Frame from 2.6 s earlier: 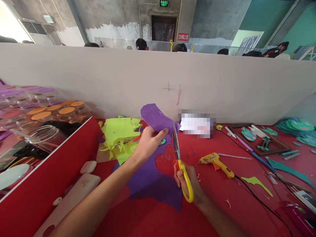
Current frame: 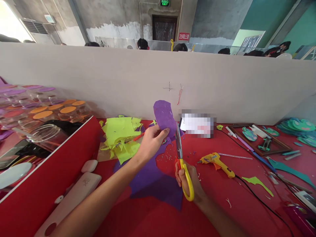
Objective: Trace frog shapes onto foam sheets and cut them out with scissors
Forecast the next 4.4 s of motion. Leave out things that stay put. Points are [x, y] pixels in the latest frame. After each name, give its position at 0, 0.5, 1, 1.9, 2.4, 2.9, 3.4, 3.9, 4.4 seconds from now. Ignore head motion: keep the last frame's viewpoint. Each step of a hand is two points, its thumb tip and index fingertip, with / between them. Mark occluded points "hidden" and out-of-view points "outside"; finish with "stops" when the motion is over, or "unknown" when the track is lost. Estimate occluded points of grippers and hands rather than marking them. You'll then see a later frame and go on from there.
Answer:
small purple foam cutout: [165, 119] [169, 121] [170, 120] [171, 119] [170, 119] [168, 120] [175, 123] stops

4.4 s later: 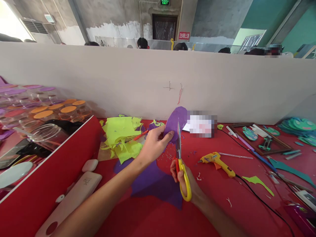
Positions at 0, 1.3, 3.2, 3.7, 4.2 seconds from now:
left hand: [173, 132]/[167, 140] [174, 134]/[170, 142] [168, 127]/[164, 136] [173, 132]/[165, 141] [174, 133]/[167, 142]

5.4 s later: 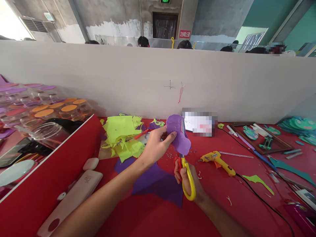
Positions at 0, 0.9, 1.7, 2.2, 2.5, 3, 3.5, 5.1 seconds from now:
small purple foam cutout: [178, 133] [175, 132] [175, 133] [174, 133] [172, 130] [175, 135] [173, 131] [167, 128]
left hand: [176, 132]/[172, 141] [173, 129]/[169, 137] [173, 130]/[163, 138] [173, 130]/[162, 137] [171, 128]/[161, 136] [173, 132]/[163, 138] [171, 129]/[163, 137] [168, 126]/[167, 132]

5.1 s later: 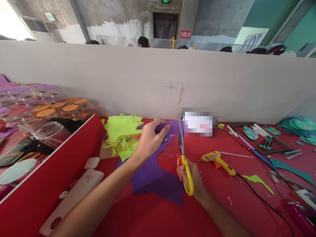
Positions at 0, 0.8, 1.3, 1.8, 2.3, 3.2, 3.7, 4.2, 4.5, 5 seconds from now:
small purple foam cutout: [168, 128] [166, 129] [162, 126] [159, 123] [160, 123] [164, 128] [164, 127] [163, 125] [161, 124] [157, 115]
left hand: [169, 126]/[167, 132] [168, 127]/[169, 128] [165, 122]/[160, 117] [161, 119]/[154, 110] [161, 118]/[152, 119] [165, 122]/[157, 123] [165, 121]/[156, 124] [164, 118]/[154, 124] [162, 117]/[154, 125] [164, 120]/[160, 129]

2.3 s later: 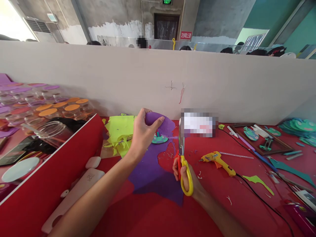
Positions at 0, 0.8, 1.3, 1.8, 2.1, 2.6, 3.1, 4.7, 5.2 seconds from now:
yellow and red scissors: [182, 157] [181, 158] [182, 157] [182, 157] [179, 158] [182, 154] stops
small purple foam cutout: [161, 123] [164, 128] [165, 127] [163, 125] [162, 124] [158, 115] stops
left hand: [162, 118]/[153, 119] [166, 122]/[158, 123] [166, 121]/[157, 124] [164, 118]/[155, 124] [163, 117]/[155, 125] [165, 120]/[160, 129] [162, 120]/[158, 131] [161, 121]/[158, 131] [163, 122]/[162, 123]
right hand: [182, 165]/[175, 167] [180, 166]/[174, 169] [179, 164]/[177, 170] [175, 165]/[177, 164] [172, 165]/[182, 166] [176, 161]/[184, 162] [177, 158]/[186, 156] [180, 155]/[189, 162] unknown

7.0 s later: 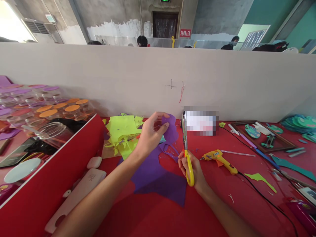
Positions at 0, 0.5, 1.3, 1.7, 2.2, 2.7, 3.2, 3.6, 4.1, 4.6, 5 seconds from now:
small purple foam cutout: [169, 129] [165, 129] [166, 130] [166, 131] [166, 131] [166, 131] [165, 130] [166, 130] [164, 130] stops
left hand: [169, 124]/[170, 118] [165, 122]/[164, 127] [165, 122]/[163, 129] [167, 123]/[160, 131] [167, 123]/[163, 131] [166, 123]/[164, 130] [164, 122]/[161, 129] [164, 124]/[164, 127] [164, 123]/[170, 120] [165, 123]/[169, 123] [163, 124]/[170, 120]

